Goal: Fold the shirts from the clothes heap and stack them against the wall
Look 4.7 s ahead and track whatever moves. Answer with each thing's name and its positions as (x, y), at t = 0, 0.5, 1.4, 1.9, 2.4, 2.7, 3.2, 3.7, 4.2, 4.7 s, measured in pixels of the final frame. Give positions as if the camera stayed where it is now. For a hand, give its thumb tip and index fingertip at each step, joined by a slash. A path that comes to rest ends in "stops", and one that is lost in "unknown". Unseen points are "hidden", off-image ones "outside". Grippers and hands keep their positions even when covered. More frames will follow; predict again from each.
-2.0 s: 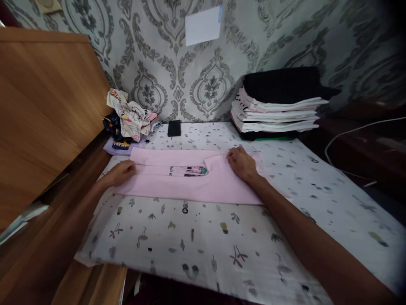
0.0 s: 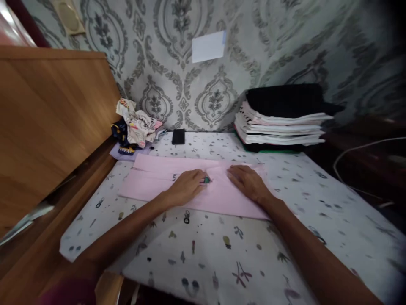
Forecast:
pink shirt: (198, 186) (191, 184) (197, 184) (222, 187) stops
left hand: (202, 185)/(207, 178) (129, 172)/(131, 167) (140, 156)/(136, 156) (200, 163)/(196, 164) (196, 160)/(199, 159) (197, 160)/(197, 160) (199, 160)/(200, 159) (201, 192)/(201, 179) (182, 163)/(184, 155) (179, 190)/(179, 175)
right hand: (231, 174)/(228, 171) (218, 177)/(214, 174) (133, 185)/(132, 186) (198, 198)/(199, 194) (196, 186)/(195, 184) (199, 192)/(197, 185) (202, 200)/(199, 188) (205, 183)/(199, 176) (194, 169)/(193, 163) (193, 170)/(193, 163)

